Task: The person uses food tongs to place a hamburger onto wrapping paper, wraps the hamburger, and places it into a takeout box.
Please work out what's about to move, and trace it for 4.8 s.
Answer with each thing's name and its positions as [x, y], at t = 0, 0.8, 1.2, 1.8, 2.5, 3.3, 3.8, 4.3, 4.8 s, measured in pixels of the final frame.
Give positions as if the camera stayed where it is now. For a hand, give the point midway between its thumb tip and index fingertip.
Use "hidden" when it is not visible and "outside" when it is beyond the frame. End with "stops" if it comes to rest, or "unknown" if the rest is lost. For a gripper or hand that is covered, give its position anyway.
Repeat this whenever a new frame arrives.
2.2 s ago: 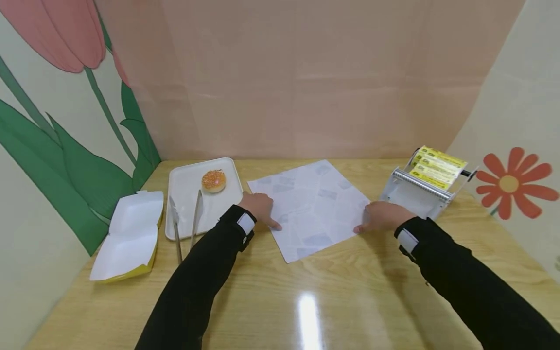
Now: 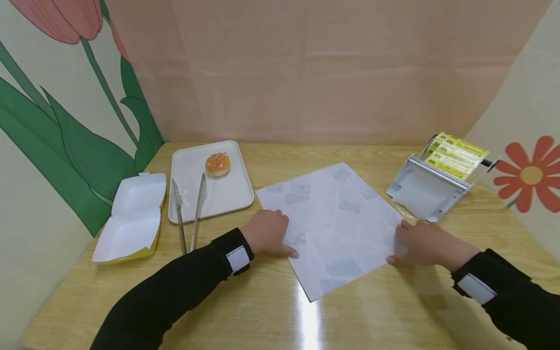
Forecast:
newsprint-patterned wrapping paper: [331, 224] [336, 243] [325, 244] stops
metal food tongs: [189, 212] [189, 212] [189, 212] [189, 212] [189, 212] [207, 196] [201, 193] [195, 183] [201, 180]
left hand: [303, 241] [311, 278] [304, 282] [296, 259] [202, 187] [209, 186] [209, 187] [212, 174] [217, 176]
right hand: [407, 247] [413, 254] [402, 248] [396, 243] stops

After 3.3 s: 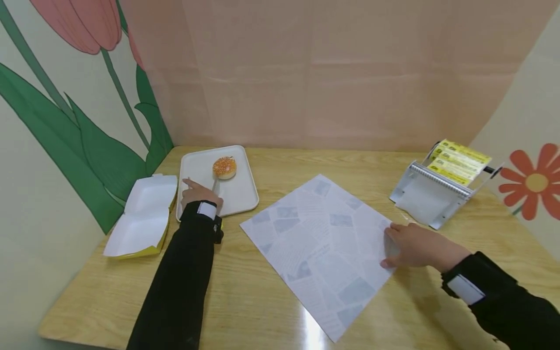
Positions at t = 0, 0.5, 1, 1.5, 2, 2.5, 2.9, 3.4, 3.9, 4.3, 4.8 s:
metal food tongs: [213, 196] [207, 193] [202, 184] [208, 182] [213, 181] [216, 183] [216, 184] [227, 184] [265, 202] [287, 228] [294, 231]
sesame-bun hamburger: [225, 168] [225, 168] [225, 168] [225, 168] [225, 168] [229, 168] [229, 168] [248, 163] [300, 186] [328, 224] [330, 231]
left hand: [215, 188] [215, 189] [218, 177] [223, 179] [228, 177] [233, 183] [233, 185] [247, 184] [287, 204] [308, 231] [312, 240]

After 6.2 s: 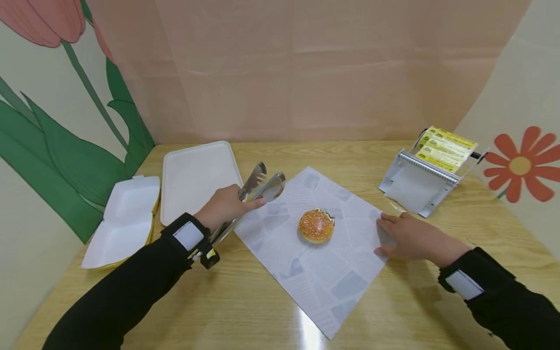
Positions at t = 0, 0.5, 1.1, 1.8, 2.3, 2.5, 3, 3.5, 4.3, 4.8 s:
metal food tongs: [245, 200] [211, 202] [192, 218] stops
left hand: [269, 203] [234, 202] [214, 212] [222, 189] [283, 184] [298, 192] [306, 196] [305, 196] [311, 183] [327, 190]
right hand: [391, 239] [391, 239] [390, 239] [389, 236] [373, 189] [363, 186] [348, 180] [341, 179] [337, 178] [344, 190]

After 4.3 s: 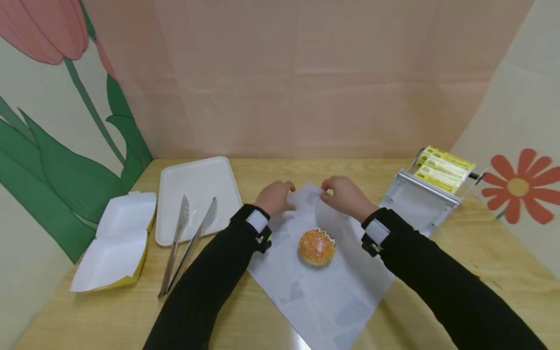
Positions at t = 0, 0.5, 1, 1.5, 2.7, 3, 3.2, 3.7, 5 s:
left hand: [310, 200] [327, 208] [329, 238] [326, 262] [325, 276] [325, 279] [324, 278] [325, 279] [333, 272]
right hand: [336, 195] [344, 208] [345, 241] [343, 266] [341, 287] [340, 287] [341, 288] [352, 338] [348, 280]

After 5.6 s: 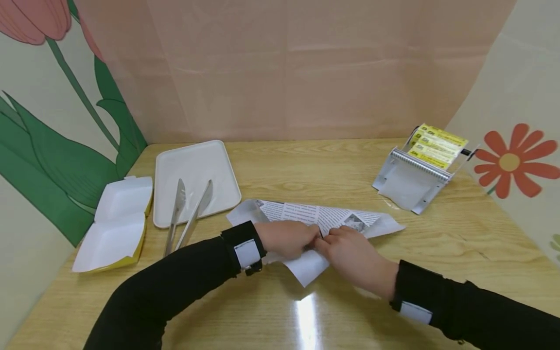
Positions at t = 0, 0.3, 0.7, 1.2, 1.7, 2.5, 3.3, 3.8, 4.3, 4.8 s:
newsprint-patterned wrapping paper: [315, 229] [314, 228] [314, 227] [313, 226] [311, 222] [312, 220] [307, 218] [308, 221] stops
left hand: [325, 247] [327, 239] [322, 233] [327, 217] [318, 224] [322, 202] [317, 183] [319, 207] [322, 221] [323, 217]
right hand: [338, 248] [339, 243] [337, 234] [338, 230] [334, 221] [330, 203] [326, 190] [327, 206] [325, 217] [322, 214]

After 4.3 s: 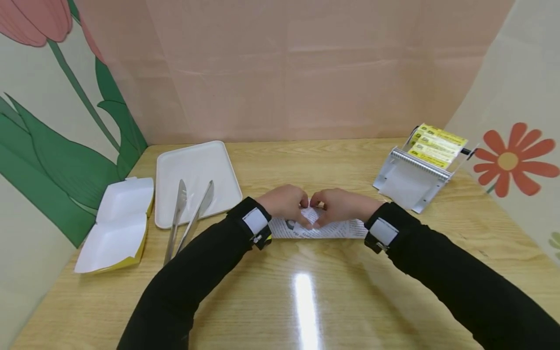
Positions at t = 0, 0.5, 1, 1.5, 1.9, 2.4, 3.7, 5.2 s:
newsprint-patterned wrapping paper: [311, 222] [311, 223] [312, 223] [307, 227] [306, 229] [307, 232] [304, 235] [317, 228]
left hand: [323, 221] [324, 216] [327, 217] [328, 218] [323, 220] [328, 224] [320, 223] [329, 234]
right hand: [326, 217] [323, 214] [323, 215] [327, 222] [326, 221] [327, 227] [326, 226] [391, 209]

